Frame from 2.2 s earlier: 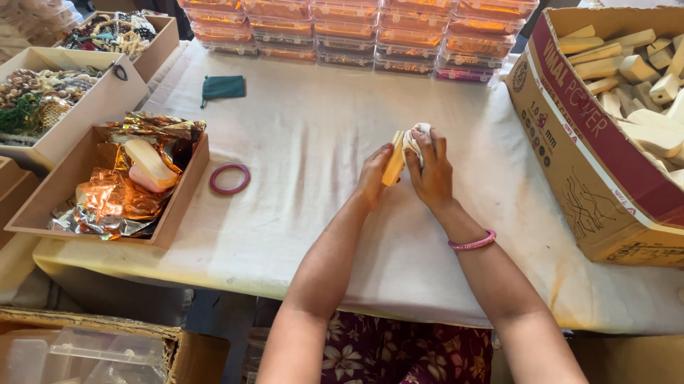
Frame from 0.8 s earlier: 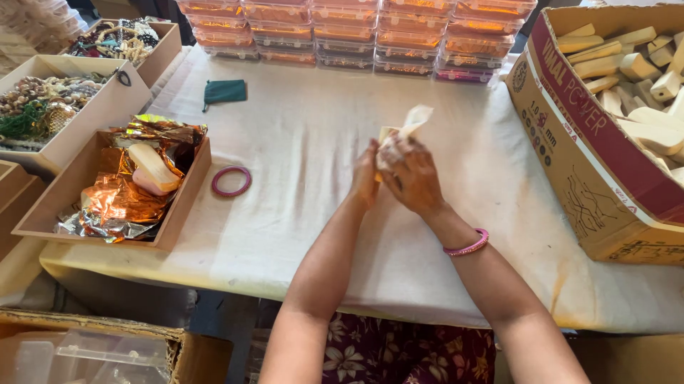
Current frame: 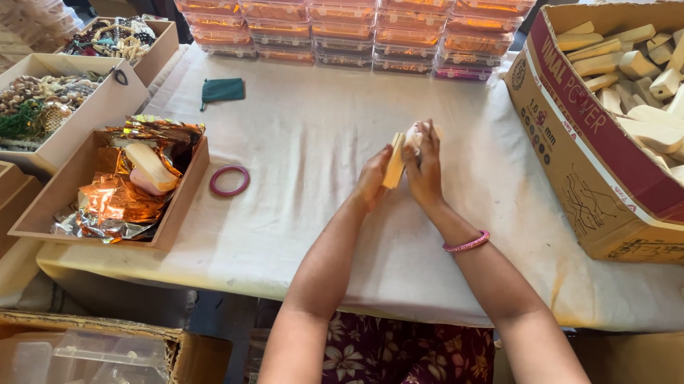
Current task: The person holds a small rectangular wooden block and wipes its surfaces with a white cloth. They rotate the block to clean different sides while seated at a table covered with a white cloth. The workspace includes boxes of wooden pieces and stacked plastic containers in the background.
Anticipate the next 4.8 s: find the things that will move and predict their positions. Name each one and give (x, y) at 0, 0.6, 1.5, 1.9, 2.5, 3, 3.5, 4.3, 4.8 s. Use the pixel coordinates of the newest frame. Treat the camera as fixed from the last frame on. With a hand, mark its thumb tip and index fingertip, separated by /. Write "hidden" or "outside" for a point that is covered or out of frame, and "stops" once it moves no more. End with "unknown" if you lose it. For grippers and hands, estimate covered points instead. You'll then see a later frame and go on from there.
small pale wooden block: (394, 161) (396, 170) (390, 172) (359, 141) (410, 165) (409, 165) (409, 165) (386, 164) (397, 170)
white wiping cloth: (419, 139) (422, 131) (416, 130) (363, 151) (422, 158) (416, 148) (429, 153) (396, 132) (414, 138)
left hand: (385, 146)/(401, 145) (395, 150)/(398, 142) (390, 153)/(402, 148) (348, 134)/(364, 122) (413, 167)/(416, 150) (413, 168)/(417, 153) (409, 158)/(415, 144) (376, 142)/(395, 138) (392, 152)/(403, 142)
right hand: (404, 149)/(416, 125) (401, 155)/(405, 131) (390, 161)/(391, 141) (365, 188)/(352, 173) (428, 140)/(416, 139) (424, 144)/(418, 143) (436, 141)/(425, 137) (397, 162)/(390, 149) (412, 156)/(411, 141)

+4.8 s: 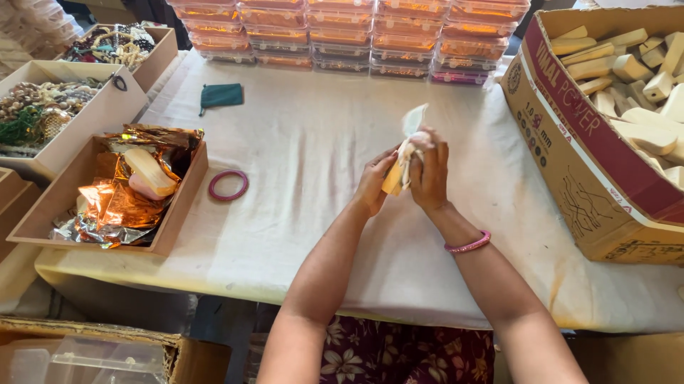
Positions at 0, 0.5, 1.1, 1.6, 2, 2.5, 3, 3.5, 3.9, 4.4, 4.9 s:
small pale wooden block: (397, 172) (375, 155) (386, 168) (381, 152) (385, 156) (392, 165) (379, 153) (375, 149) (387, 161) (397, 163) (389, 154)
white wiping cloth: (414, 140) (363, 190) (395, 155) (380, 169) (394, 155) (404, 145) (385, 149) (370, 184) (397, 147) (407, 139) (400, 148)
left hand: (391, 154)/(402, 144) (361, 144)/(376, 142) (386, 149)/(398, 138) (369, 144)/(378, 130) (380, 147)/(385, 134) (385, 150)/(393, 136) (369, 145)/(379, 133) (364, 143)/(371, 128) (380, 153)/(389, 137) (389, 148)/(398, 136) (377, 143)/(385, 129)
right hand: (411, 158)/(410, 142) (368, 205)/(360, 196) (391, 168)/(390, 153) (376, 182)/(373, 169) (392, 170)/(390, 153) (396, 161)/(394, 145) (378, 180)/(377, 172) (375, 185)/(368, 167) (397, 165)/(396, 141) (414, 155)/(413, 128) (402, 162)/(397, 137)

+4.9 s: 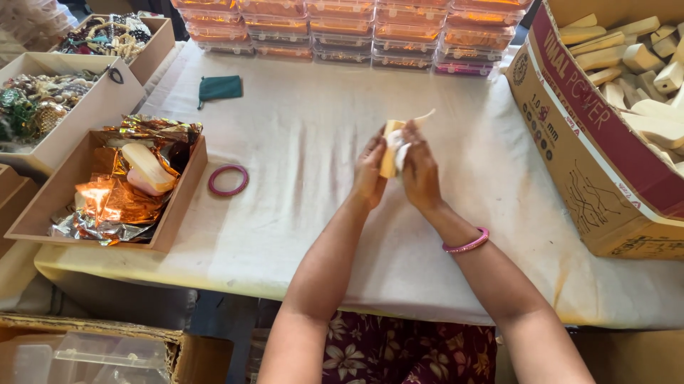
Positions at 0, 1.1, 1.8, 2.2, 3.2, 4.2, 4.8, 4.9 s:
small pale wooden block: (390, 149) (380, 164) (396, 157) (358, 149) (390, 162) (385, 153) (387, 166) (370, 152)
white wiping cloth: (402, 143) (396, 132) (408, 147) (369, 170) (405, 143) (382, 157) (394, 145) (368, 165)
left hand: (379, 138)/(387, 124) (365, 136)/(389, 134) (406, 176)/(385, 147) (347, 131)/(354, 132) (385, 145)/(395, 129) (380, 145)/(385, 129) (382, 147)/(389, 135) (359, 144)/(364, 129)
right hand: (404, 157)/(399, 132) (382, 169)/(381, 146) (403, 154)/(410, 146) (375, 184)/(371, 167) (402, 161)/(399, 141) (393, 163)/(396, 151) (398, 160)/(398, 144) (382, 181)/(373, 165)

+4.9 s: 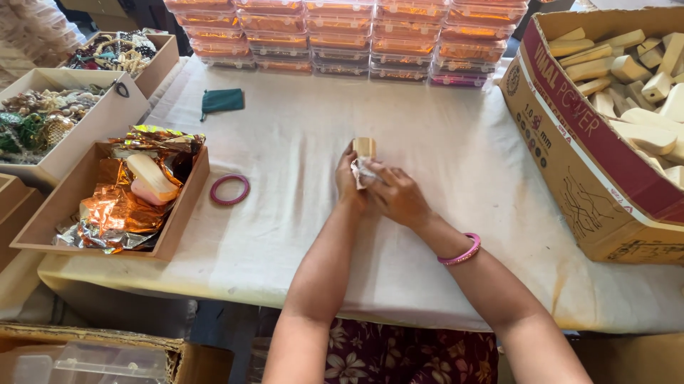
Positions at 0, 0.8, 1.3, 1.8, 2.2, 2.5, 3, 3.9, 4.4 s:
small pale wooden block: (364, 160) (370, 160) (356, 155) (362, 154) (377, 169) (383, 167) (395, 167) (369, 155) (353, 154)
white wiping cloth: (362, 172) (373, 163) (362, 178) (364, 174) (383, 155) (397, 141) (406, 150) (367, 174) (357, 187)
left hand: (354, 152)/(359, 138) (354, 151)/(359, 136) (344, 150)/(348, 134) (352, 149)/(359, 132) (368, 150)/(380, 137) (377, 148)/(383, 136) (399, 164)/(400, 150) (350, 141)/(365, 134) (342, 143)/(348, 134)
right hand: (376, 188)/(368, 172) (383, 178)/(372, 166) (374, 185)/(363, 177) (382, 181)/(367, 169) (398, 166)/(385, 150) (402, 163)/(390, 150) (417, 158)/(409, 147) (376, 185)/(364, 177) (369, 195)/(359, 187)

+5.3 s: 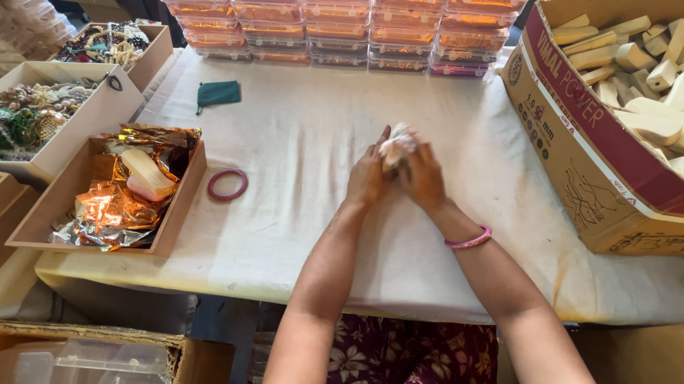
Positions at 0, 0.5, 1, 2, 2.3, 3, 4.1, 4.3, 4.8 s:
small pale wooden block: (390, 164) (389, 160) (394, 157) (388, 164) (389, 165) (389, 166) (395, 164) (393, 160) (351, 149)
white wiping cloth: (398, 145) (380, 160) (380, 158) (391, 153) (393, 153) (388, 156) (402, 150) (384, 158) (354, 164)
left hand: (392, 166)/(387, 127) (383, 176)/(366, 129) (383, 172)/(367, 124) (386, 179)/(363, 128) (392, 179)/(366, 127) (384, 176)/(366, 123) (391, 177)/(362, 125) (386, 175)/(362, 127) (346, 131)/(335, 124)
right hand: (402, 160)/(401, 139) (387, 173)/(378, 159) (387, 170)/(377, 160) (401, 165)/(392, 151) (401, 165)/(396, 152) (388, 167)/(380, 155) (406, 162)/(400, 150) (393, 169)/(386, 156) (375, 176)/(363, 160)

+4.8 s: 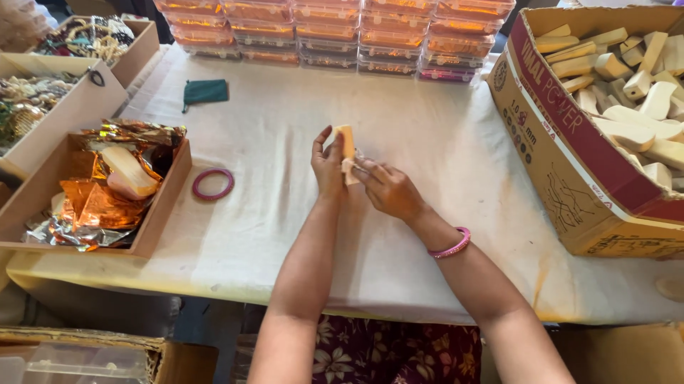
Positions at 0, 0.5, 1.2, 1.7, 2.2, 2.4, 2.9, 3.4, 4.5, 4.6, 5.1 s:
small pale wooden block: (346, 153) (359, 152) (380, 168) (385, 170) (384, 171) (386, 173) (365, 163) (346, 151) (360, 147) (359, 149) (374, 147)
white wiping cloth: (349, 167) (355, 172) (391, 149) (399, 151) (401, 151) (400, 151) (370, 147) (349, 173) (355, 174) (352, 175) (369, 157)
left hand: (341, 135)/(331, 128) (347, 145)/(359, 138) (386, 156)/(386, 140) (393, 164)/(394, 150) (388, 161)/(391, 149) (389, 162)/(392, 151) (342, 140)/(369, 137) (331, 140)/(351, 139) (345, 142)/(365, 141) (345, 146)/(363, 140) (362, 146)/(372, 135)
right hand: (370, 180)/(358, 164) (377, 180)/(362, 165) (406, 157)/(397, 142) (412, 160)/(402, 146) (412, 160)/(402, 145) (411, 161)/(400, 145) (375, 178)/(365, 158) (366, 194)/(354, 186) (365, 196)/(357, 185) (364, 195)/(356, 185) (380, 174)/(377, 157)

